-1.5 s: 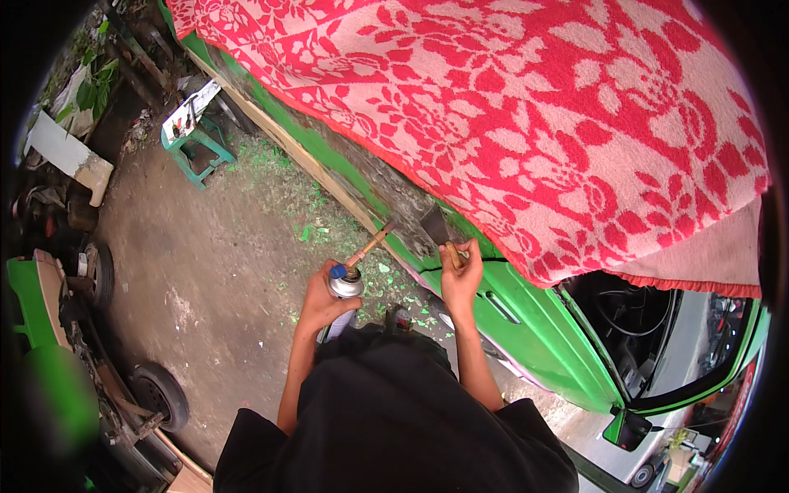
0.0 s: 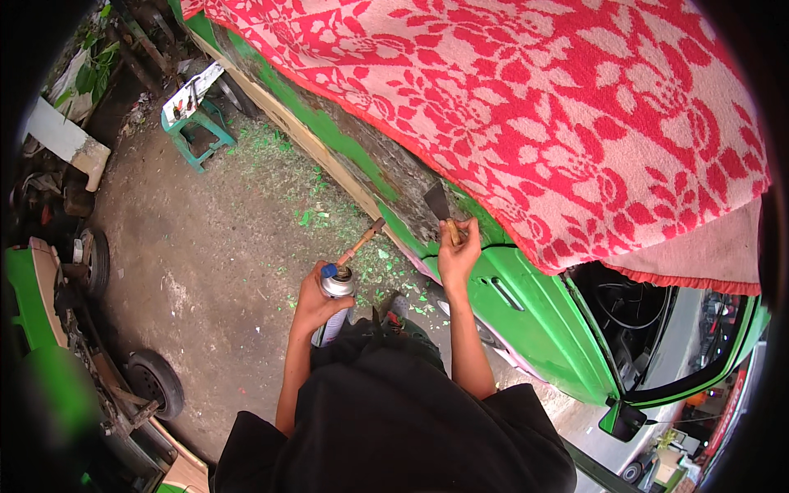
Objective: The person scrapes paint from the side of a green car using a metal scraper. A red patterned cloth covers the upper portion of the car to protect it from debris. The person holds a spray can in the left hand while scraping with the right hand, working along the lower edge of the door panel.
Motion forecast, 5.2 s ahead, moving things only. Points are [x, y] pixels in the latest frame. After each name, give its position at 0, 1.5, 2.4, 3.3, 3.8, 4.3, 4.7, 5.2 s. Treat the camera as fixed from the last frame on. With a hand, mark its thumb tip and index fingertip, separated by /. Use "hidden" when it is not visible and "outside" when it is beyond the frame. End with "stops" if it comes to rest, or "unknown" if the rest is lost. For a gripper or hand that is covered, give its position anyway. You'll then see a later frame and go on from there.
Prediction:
spray can with torch nozzle: [337, 286] [375, 254] [376, 252] [367, 256] [364, 257] [360, 258] [355, 257] [328, 247]
metal scraper with wooden handle: [445, 216] [446, 227] [452, 219] [437, 209] [451, 233] [435, 213] [428, 205] [421, 203]
left hand: [352, 300]/[338, 277] [389, 267]/[383, 235] [391, 265]/[384, 237] [379, 269]/[374, 237] [376, 268]/[370, 239] [372, 268]/[369, 230] [368, 268]/[364, 233] [343, 257]/[338, 231]
right hand: [446, 223]/[458, 230] [452, 235]/[458, 237] [454, 232]/[464, 234] [438, 222]/[449, 225] [449, 236]/[458, 244] [436, 225]/[445, 229] [428, 215]/[440, 220] [421, 209]/[431, 216]

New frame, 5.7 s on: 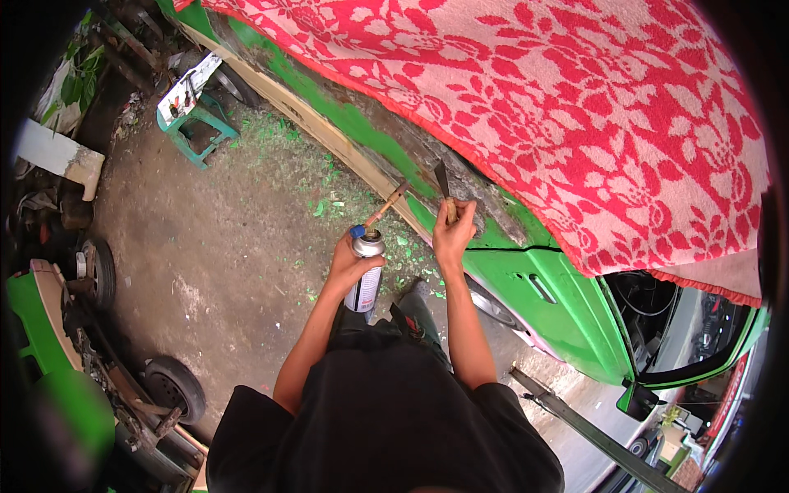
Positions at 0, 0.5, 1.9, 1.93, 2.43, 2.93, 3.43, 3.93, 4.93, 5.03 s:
spray can with torch nozzle: [367, 251] [379, 238] [366, 237] [367, 237] [368, 232] [368, 234] [365, 237] [372, 241] [391, 245] [389, 246]
metal scraper with wooden handle: [445, 192] [445, 205] [439, 204] [437, 202] [439, 201] [435, 195] [432, 188] [462, 253] [457, 206] [451, 194]
left hand: [382, 260]/[376, 231] [394, 244]/[385, 225] [380, 247]/[373, 225] [380, 247]/[374, 226] [383, 242]/[377, 226] [382, 246]/[378, 225] [380, 246]/[374, 227] [386, 253]/[381, 228] [406, 253]/[397, 230] [406, 256]/[397, 231]
right hand: [445, 204]/[457, 206] [442, 214]/[454, 216] [436, 207]/[437, 216] [435, 206]/[435, 214] [435, 207]/[436, 214] [437, 207]/[438, 217] [432, 198]/[433, 207] [466, 260]/[459, 273] [459, 210]/[457, 231] [455, 202]/[453, 223]

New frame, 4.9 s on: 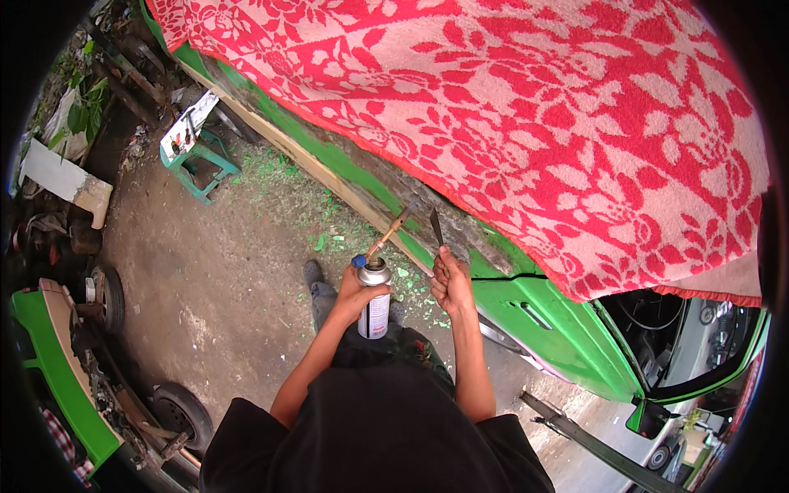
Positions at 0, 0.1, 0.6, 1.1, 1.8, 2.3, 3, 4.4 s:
spray can with torch nozzle: [375, 281] [374, 282] [368, 283] [361, 284] [348, 274] [333, 252] [319, 242] [295, 218]
metal scraper with wooden handle: [439, 239] [432, 227] [424, 222] [421, 220] [409, 214] [388, 190] [374, 187] [341, 162]
left hand: [390, 288]/[381, 265] [390, 291]/[381, 267] [385, 292]/[376, 274] [377, 290]/[367, 274] [363, 279]/[354, 264] [349, 259]/[341, 240] [334, 246]/[326, 231] [304, 223]/[304, 208]
right hand: [441, 243]/[440, 264] [436, 235]/[436, 256] [427, 228]/[426, 249] [422, 226]/[422, 247] [415, 220]/[411, 239] [397, 200]/[394, 221] [379, 196]/[381, 218] [349, 171]/[350, 190]

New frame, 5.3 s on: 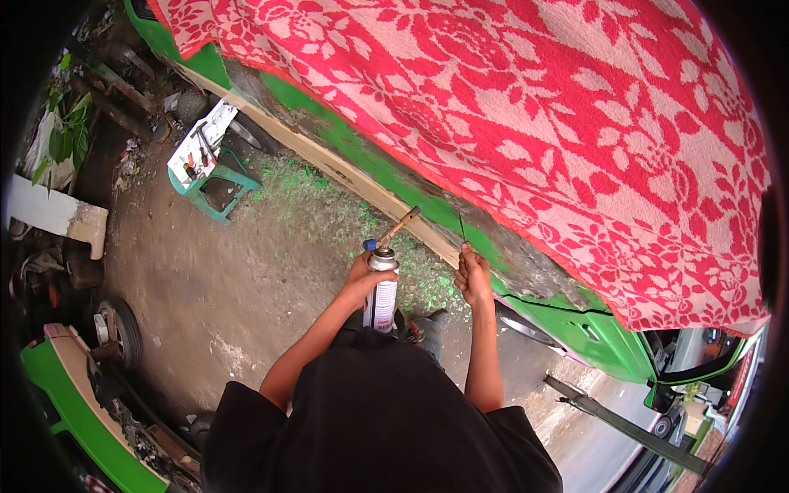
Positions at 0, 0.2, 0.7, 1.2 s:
spray can with torch nozzle: [383, 269] [388, 266] [398, 265] [403, 265]
metal scraper with wooden handle: [464, 237] [467, 256] [455, 242] [457, 232]
left hand: [397, 275]/[390, 257] [400, 274]/[394, 255] [410, 274]/[404, 257] [414, 271]/[408, 254]
right hand: [465, 244]/[468, 265] [467, 261]/[468, 280] [455, 243]/[455, 255] [455, 240]/[457, 247]

